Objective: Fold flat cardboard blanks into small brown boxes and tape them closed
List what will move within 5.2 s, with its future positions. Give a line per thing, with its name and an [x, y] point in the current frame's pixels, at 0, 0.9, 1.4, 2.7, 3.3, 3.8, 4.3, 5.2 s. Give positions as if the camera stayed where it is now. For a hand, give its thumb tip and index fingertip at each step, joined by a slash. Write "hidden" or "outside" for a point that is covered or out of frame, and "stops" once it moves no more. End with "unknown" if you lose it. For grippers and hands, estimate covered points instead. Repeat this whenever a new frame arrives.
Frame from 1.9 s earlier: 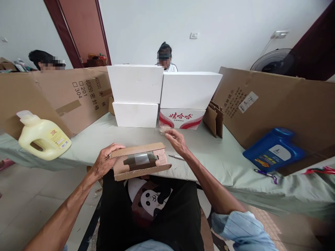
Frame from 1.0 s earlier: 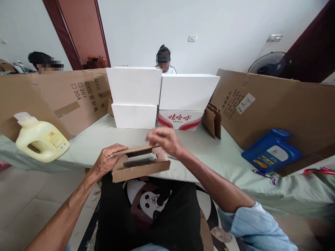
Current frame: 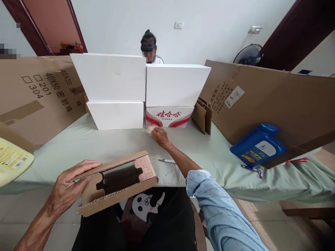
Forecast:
small brown cardboard box: [118, 183] [111, 192] [106, 199] [114, 182] [145, 160] [231, 117] [201, 115] [200, 115]
left hand: [94, 172]/[100, 166] [86, 168]/[94, 170] [100, 178]/[104, 174] [94, 163]/[71, 151] [97, 151]/[80, 138] [114, 170]/[112, 166] [118, 173]/[116, 173] [118, 172]/[116, 173]
right hand: [153, 132]/[152, 134] [134, 151]/[138, 140] [130, 167]/[136, 135] [156, 145]/[141, 149] [172, 171]/[176, 178] [225, 137]/[220, 141] [203, 126]/[201, 127] [178, 131]/[180, 134]

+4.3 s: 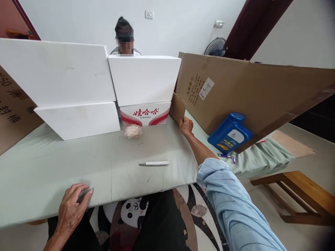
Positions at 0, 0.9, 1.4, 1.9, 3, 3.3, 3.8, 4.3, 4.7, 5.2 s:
crumpled ball of clear tape: [132, 131] [132, 131] [129, 131] [128, 132] [138, 140] [132, 142] [123, 159] [112, 163] [110, 172] [105, 163]
left hand: [91, 190]/[89, 189] [90, 189]/[89, 189] [93, 183]/[92, 181] [118, 153]/[118, 149] [120, 162]/[116, 152] [129, 155]/[122, 144] [130, 168]/[121, 146] [124, 167]/[119, 147] [106, 150]/[113, 150] [114, 154]/[111, 146]
right hand: [181, 120]/[180, 121] [158, 128]/[160, 131] [132, 134]/[137, 134] [132, 129]/[135, 128] [144, 140]/[148, 139] [138, 144]/[141, 142] [129, 161]/[130, 157] [112, 155]/[113, 154] [117, 145]/[124, 155] [117, 149]/[121, 157]

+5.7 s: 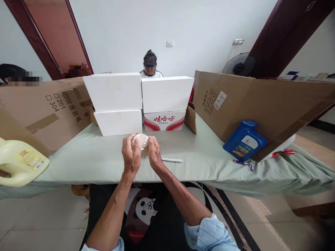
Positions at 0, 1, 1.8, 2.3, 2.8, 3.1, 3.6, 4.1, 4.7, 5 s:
crumpled ball of clear tape: [140, 142] [142, 161] [144, 159] [144, 171] [141, 167] [145, 179] [144, 151] [151, 134] stops
white utility knife: [172, 160] [172, 160] [172, 160] [172, 160] [172, 160] [172, 160] [172, 160] [172, 160] [166, 160] [181, 150]
left hand: [136, 138]/[135, 134] [137, 147]/[142, 150] [144, 160]/[142, 153] [145, 163]/[144, 161] [141, 163]/[140, 161] [143, 165]/[138, 176] [136, 145]/[136, 148] [132, 163]/[133, 165] [136, 165]/[134, 161] [196, 200]/[194, 187]
right hand: [151, 135]/[150, 143] [148, 145]/[148, 154] [155, 148]/[150, 152] [146, 152]/[153, 162] [145, 156]/[150, 166] [145, 162]/[151, 171] [149, 145]/[152, 149] [156, 131]/[156, 135] [170, 163]/[169, 162] [179, 150]/[180, 152]

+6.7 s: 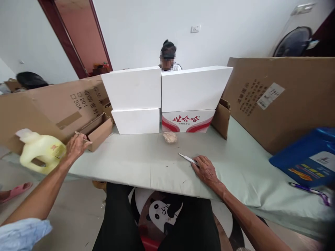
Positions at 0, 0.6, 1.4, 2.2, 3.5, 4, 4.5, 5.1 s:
small brown cardboard box: [96, 132] [60, 236] [100, 200] [132, 201] [140, 188] [113, 221] [102, 240] hidden
strip of clear tape: hidden hidden hidden hidden [146, 157] [146, 164] [147, 171] [174, 130]
left hand: [91, 141]/[86, 141] [107, 194]/[100, 193] [119, 198]/[116, 177] [128, 192]/[124, 171] [130, 178]/[128, 154] [133, 182]/[133, 168] [131, 182]/[132, 172] [119, 171]/[124, 176]
right hand: [192, 162]/[192, 162] [148, 170]/[147, 152] [149, 170]/[149, 157] [153, 154]/[154, 160] [159, 140]/[159, 147] [158, 176]/[153, 167] [152, 167]/[151, 171] [181, 131]/[181, 136]

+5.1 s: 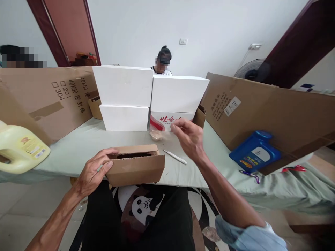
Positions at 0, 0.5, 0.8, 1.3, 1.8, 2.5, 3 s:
small brown cardboard box: [135, 166] [133, 170] [134, 169] [135, 168] [134, 170] [132, 174] [135, 172]
strip of clear tape: [164, 125] [156, 132] [156, 133] hidden hidden hidden hidden
left hand: [112, 161]/[115, 166] [107, 173]/[111, 174] [106, 173]/[109, 176] [107, 171]/[109, 177] [109, 174]/[110, 178] [109, 179]/[115, 165] [119, 167]/[119, 157]
right hand: [170, 126]/[170, 131] [157, 131]/[159, 134] [158, 134]/[157, 133] [155, 133]/[154, 131] unknown

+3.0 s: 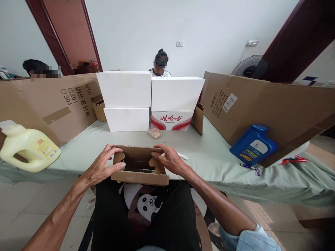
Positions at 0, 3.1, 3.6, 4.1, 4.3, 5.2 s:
small brown cardboard box: [139, 165] [207, 118] [204, 119] stops
right hand: [151, 154]/[151, 149] [207, 130]/[211, 129] [205, 132]/[207, 130] [205, 127]/[204, 130] [191, 133]/[191, 134] unknown

